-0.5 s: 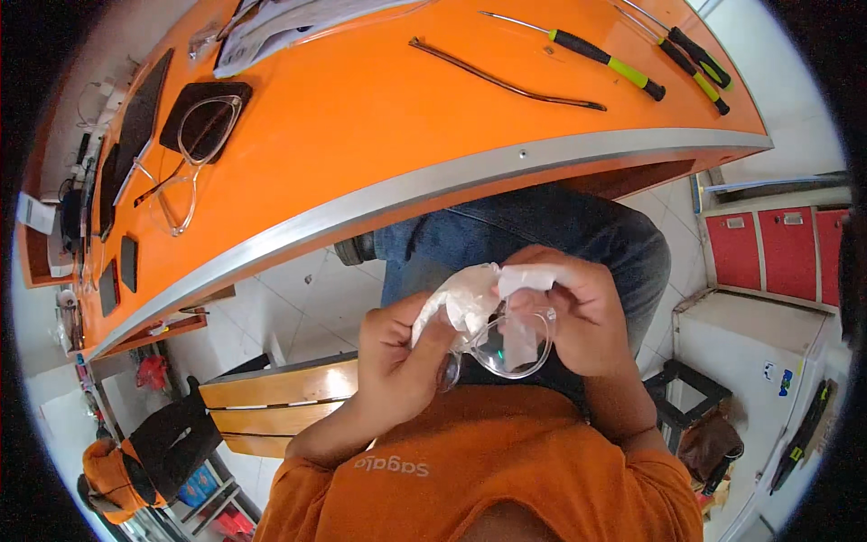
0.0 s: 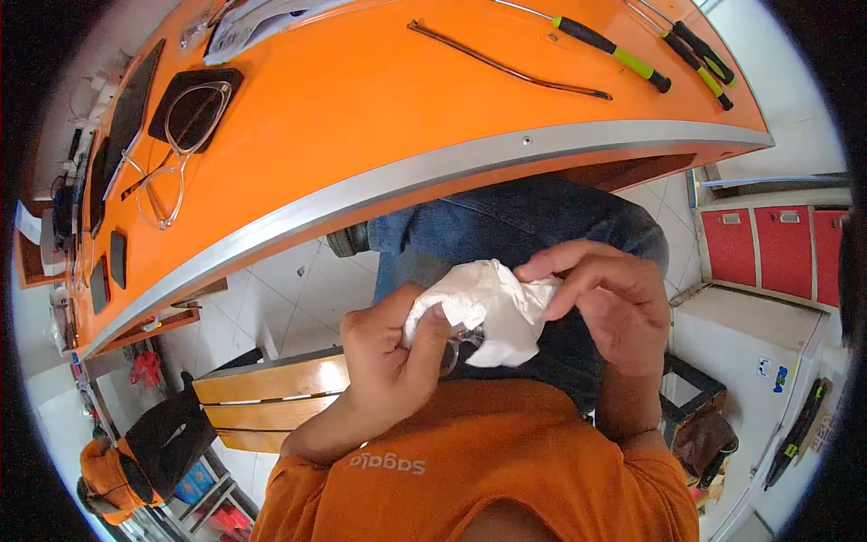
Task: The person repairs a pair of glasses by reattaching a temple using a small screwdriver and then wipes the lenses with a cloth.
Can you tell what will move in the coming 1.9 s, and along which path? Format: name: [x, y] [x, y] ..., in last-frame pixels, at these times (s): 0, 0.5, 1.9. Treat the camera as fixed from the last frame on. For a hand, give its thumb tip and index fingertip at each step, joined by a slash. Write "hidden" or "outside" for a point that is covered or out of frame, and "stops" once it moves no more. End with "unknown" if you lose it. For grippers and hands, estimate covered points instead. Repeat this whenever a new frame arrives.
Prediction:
white wiping tissue: [488, 305] [487, 299] [500, 330]
left hand: [443, 308]/[444, 317] [411, 313]/[444, 305] [482, 332]/[486, 325]
right hand: [560, 308]/[550, 292] [512, 335]/[511, 313] [507, 338]/[504, 323]

